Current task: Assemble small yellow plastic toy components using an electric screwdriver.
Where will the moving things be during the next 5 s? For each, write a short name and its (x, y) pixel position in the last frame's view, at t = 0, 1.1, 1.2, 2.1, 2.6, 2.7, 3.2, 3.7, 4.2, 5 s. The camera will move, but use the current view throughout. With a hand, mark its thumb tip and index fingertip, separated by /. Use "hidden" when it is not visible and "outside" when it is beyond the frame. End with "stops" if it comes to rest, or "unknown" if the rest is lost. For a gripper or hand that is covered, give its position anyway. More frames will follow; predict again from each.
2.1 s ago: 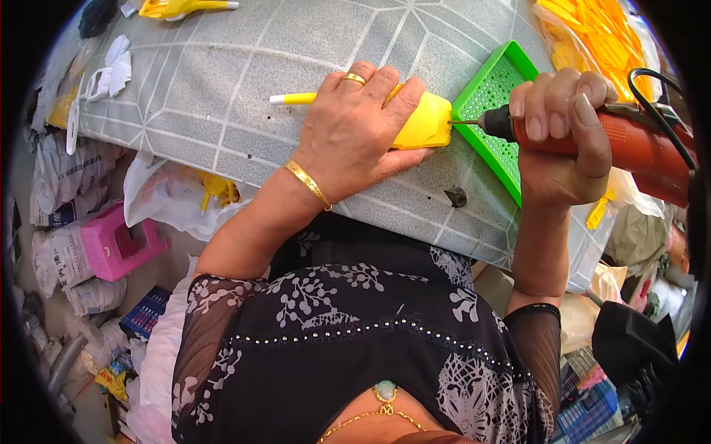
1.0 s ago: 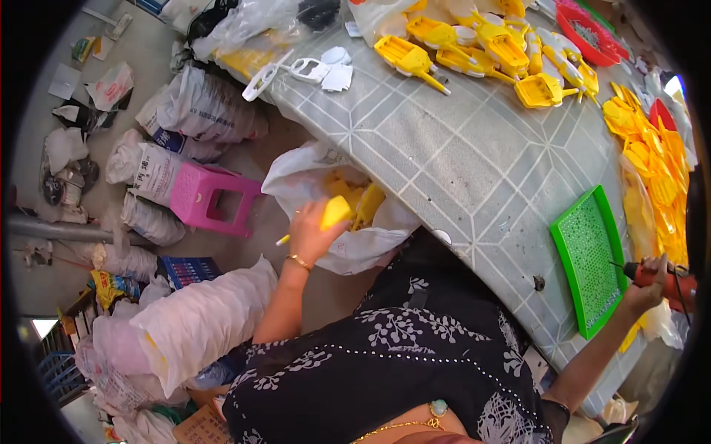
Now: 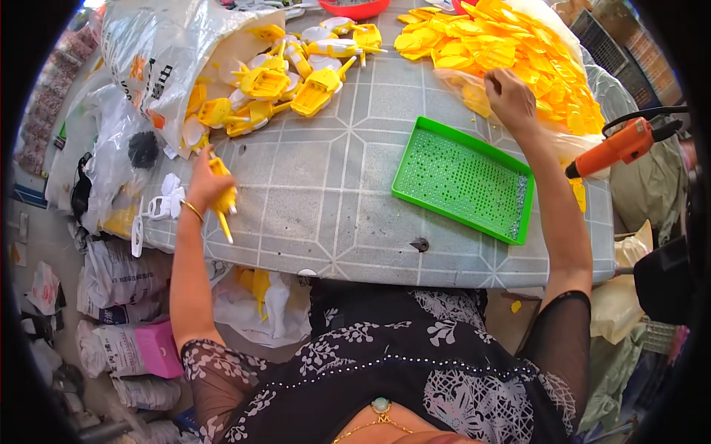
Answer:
orange electric screwdriver: (613, 149) (613, 149) (613, 149) (613, 149) (613, 149) (613, 149) (613, 149) (613, 149) (613, 149) (542, 123)
yellow toy body with antenna: (222, 191) (332, 188) (332, 188) (332, 194) (334, 193) (336, 192) (336, 192) (342, 187) (342, 188) (357, 197)
flat yellow plastic cover: hidden (355, 111) (345, 116) (351, 172) (354, 174) (354, 173) (350, 177) (352, 178) (354, 179) (368, 190)
left hand: (231, 178)/(215, 147) (328, 104)/(339, 98) (325, 112)/(330, 101) (348, 207)/(324, 165) (351, 207)/(329, 172) (351, 206)/(331, 172) (353, 207)/(325, 167) (359, 206)/(338, 170) (347, 209)/(337, 173) (370, 213)/(360, 176)
right hand: (489, 81)/(491, 79) (370, 106)/(352, 89) (364, 120)/(345, 99) (352, 176)/(342, 155) (354, 176)/(347, 157) (353, 177)/(347, 157) (356, 175)/(346, 159) (375, 167)/(365, 148) (606, 177)/(624, 167) (508, 118)/(512, 107)

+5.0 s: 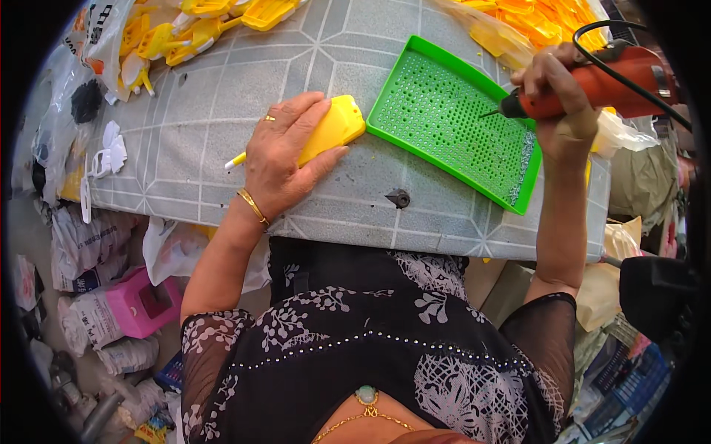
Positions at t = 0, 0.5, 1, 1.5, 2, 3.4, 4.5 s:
orange electric screwdriver: (594, 87) (551, 65) (547, 65) (381, 51) (282, 59) (539, 44) (656, 136)
yellow toy body with antenna: (322, 130) (325, 131) (325, 131) (320, 135) (322, 134) (173, 249) hidden
yellow toy body with antenna: (193, 44) (193, 44) (193, 44) (193, 44) (193, 44) (193, 44) (222, 71)
flat yellow plastic cover: (338, 122) (341, 122) (340, 123) (335, 126) (337, 125) (177, 237) hidden
left hand: (338, 152)/(328, 102) (341, 151)/(331, 102) (337, 151)/(330, 104) (335, 151)/(327, 107) (338, 149)/(327, 106) (199, 243)/(174, 218) (224, 86)/(213, 70)
right hand: (551, 64)/(557, 53) (517, 53)/(520, 47) (528, 49)/(531, 49) (458, 12)/(466, 19) (396, 16)/(422, 24) (575, 39)/(566, 45) (533, 70)/(536, 62)

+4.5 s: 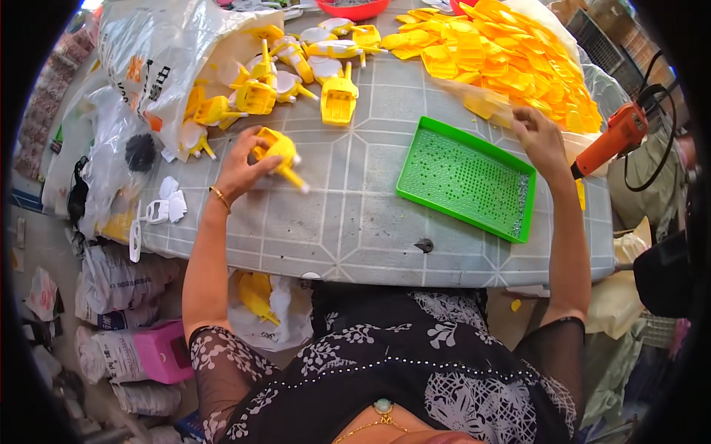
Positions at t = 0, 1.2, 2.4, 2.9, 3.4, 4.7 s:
orange electric screwdriver: (613, 139) (613, 139) (613, 139) (613, 139) (613, 139) (580, 136)
yellow toy body with antenna: (276, 151) (350, 192) (346, 197) (345, 198) (348, 197) (358, 193)
flat yellow plastic cover: hidden (367, 122) (370, 181) (373, 178) (365, 184) (368, 187)
left hand: (277, 163)/(265, 149) (354, 136)/(350, 137) (367, 212)/(344, 168) (366, 212)/(346, 171) (366, 212)/(347, 173) (365, 214)/(353, 177)
right hand: (514, 120)/(516, 112) (370, 113)/(374, 90) (385, 201)/(359, 165) (391, 196)/(365, 161) (386, 195)/(360, 164) (560, 118)/(567, 110)

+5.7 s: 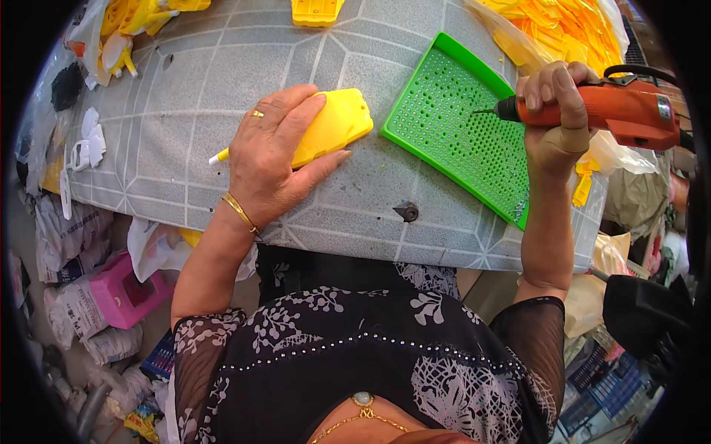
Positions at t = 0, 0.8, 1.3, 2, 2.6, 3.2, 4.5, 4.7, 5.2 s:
orange electric screwdriver: (598, 110) (611, 111) (568, 72) (534, 53) (541, 58) (538, 61) (589, 78) (606, 63) (648, 236)
yellow toy body with antenna: hidden (327, 131) (329, 129) (332, 128) (332, 129) hidden (153, 256) (168, 251) hidden
flat yellow plastic cover: hidden (343, 121) (346, 121) (348, 121) (348, 122) hidden (157, 244) (170, 241) hidden
right hand: (558, 75)/(565, 86) (587, 72)/(590, 91) (548, 33)/(546, 64) (489, 16)/(500, 49) (467, 35)/(484, 57) (448, 63)/(462, 55) (648, 63)/(639, 77) (565, 23)/(574, 36) (560, 117)/(567, 125)

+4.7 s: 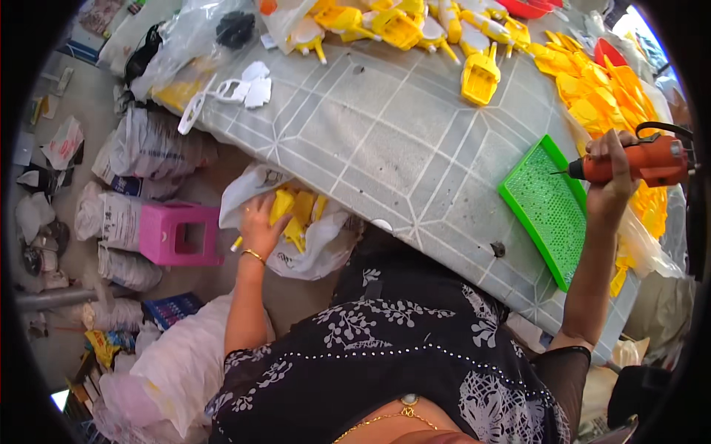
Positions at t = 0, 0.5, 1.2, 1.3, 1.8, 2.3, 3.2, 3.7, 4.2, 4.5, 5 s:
orange electric screwdriver: (633, 162) (663, 276) stops
yellow toy body with antenna: (480, 79) (480, 79) (502, 101) (507, 117) (477, 154) (462, 151) (456, 150) (456, 151) stops
flat yellow plastic cover: hidden hidden (592, 97) (592, 98) (494, 150) (489, 151) (479, 149) (478, 149) (480, 150) stops
left hand: (288, 217)/(275, 196) (425, 71)/(466, 61) (483, 117)/(499, 98) (491, 128)/(507, 107) (469, 169)/(483, 130) (465, 171)/(469, 128) (462, 175)/(471, 127) (462, 175)/(472, 126) (462, 177)/(473, 127) (466, 180)/(475, 127) (468, 183)/(476, 130)
right hand: (614, 138)/(620, 147) (612, 213)/(616, 222) (574, 107)/(584, 99) (578, 101)/(583, 94) (496, 145)/(488, 132) (486, 165)/(491, 135) (491, 172)/(481, 142) (491, 171)/(481, 143) (492, 173)/(480, 144) stops

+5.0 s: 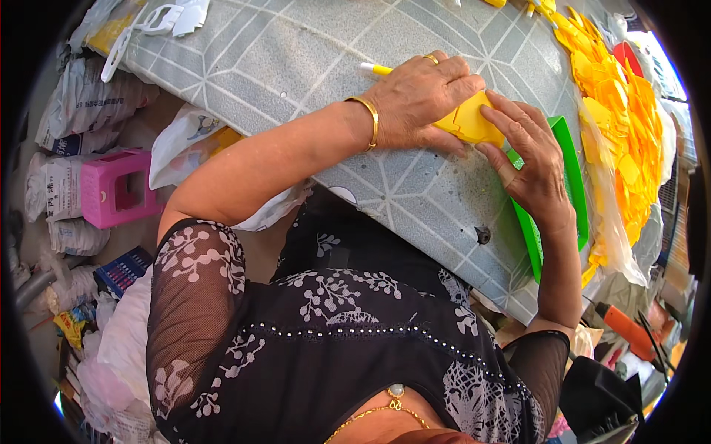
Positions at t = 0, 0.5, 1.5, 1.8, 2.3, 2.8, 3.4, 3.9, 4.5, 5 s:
orange electric screwdriver: (629, 330) (629, 330) (629, 330) (654, 308) (669, 257) (656, 211) (655, 215) (661, 203) (634, 176) (635, 181)
yellow toy body with antenna: (458, 114) (466, 110) (457, 108) (460, 112) (463, 119) (464, 121) (466, 123) stops
left hand: (458, 149)/(482, 86) (463, 145)/(484, 88) (456, 140)/(473, 89) (458, 142)/(476, 92) (459, 149)/(482, 100) (459, 149)/(483, 100) (459, 150)/(486, 100) (463, 153)/(487, 103) stops
right hand: (487, 148)/(485, 109) (491, 146)/(504, 108) (642, 300)/(646, 302) (647, 274)/(650, 268) (640, 200)/(641, 197) (628, 161)/(625, 166) (634, 168)/(634, 175) (649, 154)/(641, 164) (624, 139)/(621, 152) (628, 149)/(624, 156)

